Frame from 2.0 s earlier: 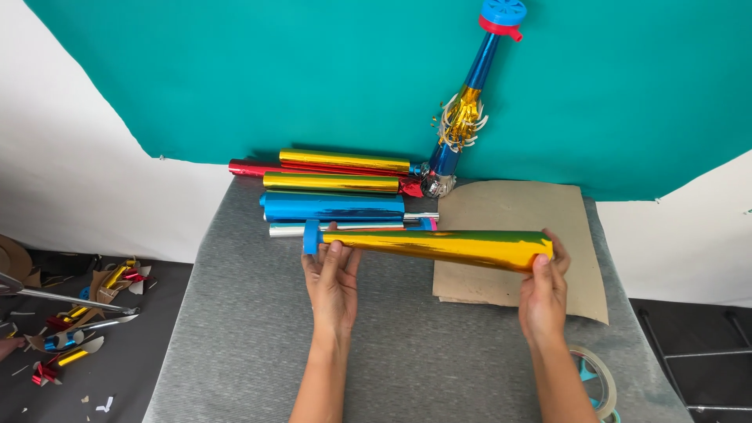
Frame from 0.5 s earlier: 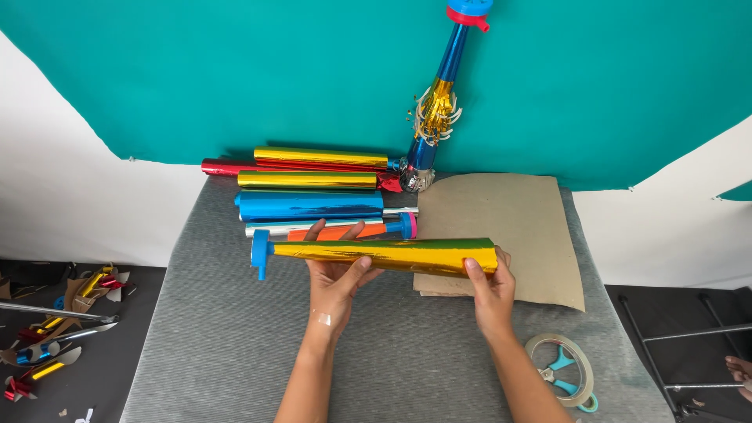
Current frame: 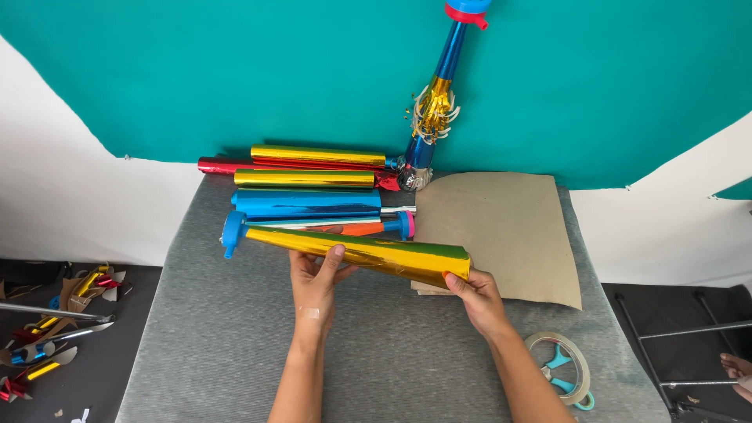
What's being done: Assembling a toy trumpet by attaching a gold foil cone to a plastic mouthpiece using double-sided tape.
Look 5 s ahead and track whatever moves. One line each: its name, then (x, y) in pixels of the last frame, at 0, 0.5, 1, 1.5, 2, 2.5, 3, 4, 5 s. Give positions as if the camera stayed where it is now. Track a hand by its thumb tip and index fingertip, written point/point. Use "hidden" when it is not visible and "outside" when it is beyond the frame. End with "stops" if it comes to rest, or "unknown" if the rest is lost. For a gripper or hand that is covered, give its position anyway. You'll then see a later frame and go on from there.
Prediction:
gold foil toy trumpet with blue mouthpiece: (350, 250) (336, 254) (332, 252) (335, 252) (333, 248) (335, 232) (338, 235) (341, 217) (401, 225)
left hand: (343, 239)/(320, 234) (341, 236)/(331, 238) (354, 241)/(331, 239) (349, 234)/(328, 237) (366, 241)/(331, 235) (383, 236)/(333, 214) (390, 238)/(351, 220) (384, 250)/(351, 227) (402, 268)/(390, 236)
right hand: (447, 274)/(439, 274) (437, 271)/(428, 264) (429, 281)/(426, 277) (427, 281)/(426, 279) (429, 273)/(432, 260) (421, 252)/(425, 238) (424, 254)/(423, 240) (412, 283)/(410, 247) (378, 297)/(385, 256)

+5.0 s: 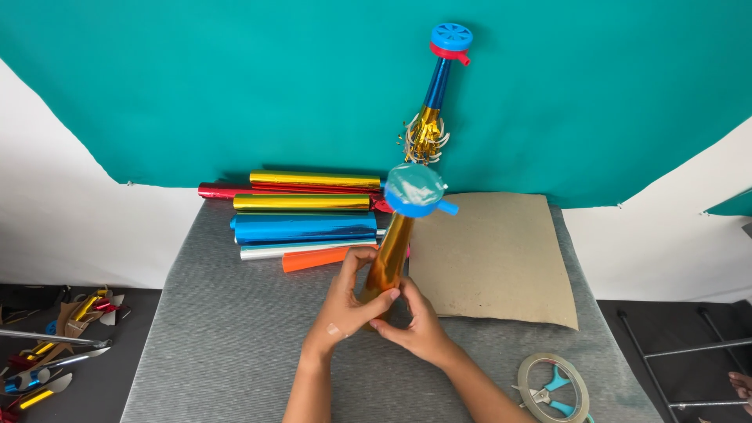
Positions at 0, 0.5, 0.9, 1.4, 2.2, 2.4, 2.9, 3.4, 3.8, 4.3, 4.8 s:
gold foil toy trumpet with blue mouthpiece: (394, 247) (398, 250) (402, 264) (404, 262) (403, 246) (390, 233) (380, 269) (390, 255) (390, 254) (397, 253) (400, 255)
left hand: (394, 290)/(382, 259) (401, 290)/(377, 243) (396, 293)/(393, 261) (407, 291)/(392, 258) (410, 299)/(394, 246) (344, 283)/(331, 223) (281, 256)/(280, 248) (277, 245)/(272, 248) (275, 248)/(269, 249) (289, 251)/(282, 243) (264, 248)/(287, 243)
right hand: (372, 319)/(378, 278) (375, 315)/(391, 273) (384, 318)/(399, 275) (380, 315)/(386, 282) (383, 311)/(387, 280) (412, 313)/(417, 261) (445, 295)/(454, 240) (475, 253)/(480, 248) (480, 254)/(477, 247) (483, 253)/(484, 241) (492, 254)/(495, 242)

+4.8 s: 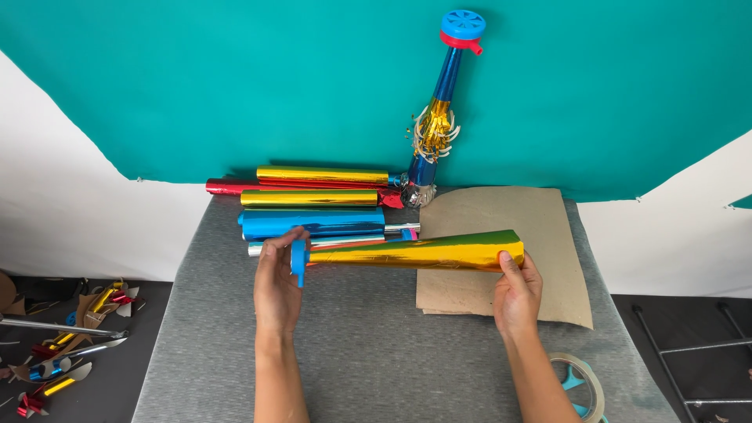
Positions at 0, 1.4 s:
gold foil toy trumpet with blue mouthpiece: (408, 253) (380, 255)
left hand: (270, 245)/(292, 240) (259, 264)/(224, 259)
right hand: (502, 251)/(506, 238) (487, 259)/(479, 250)

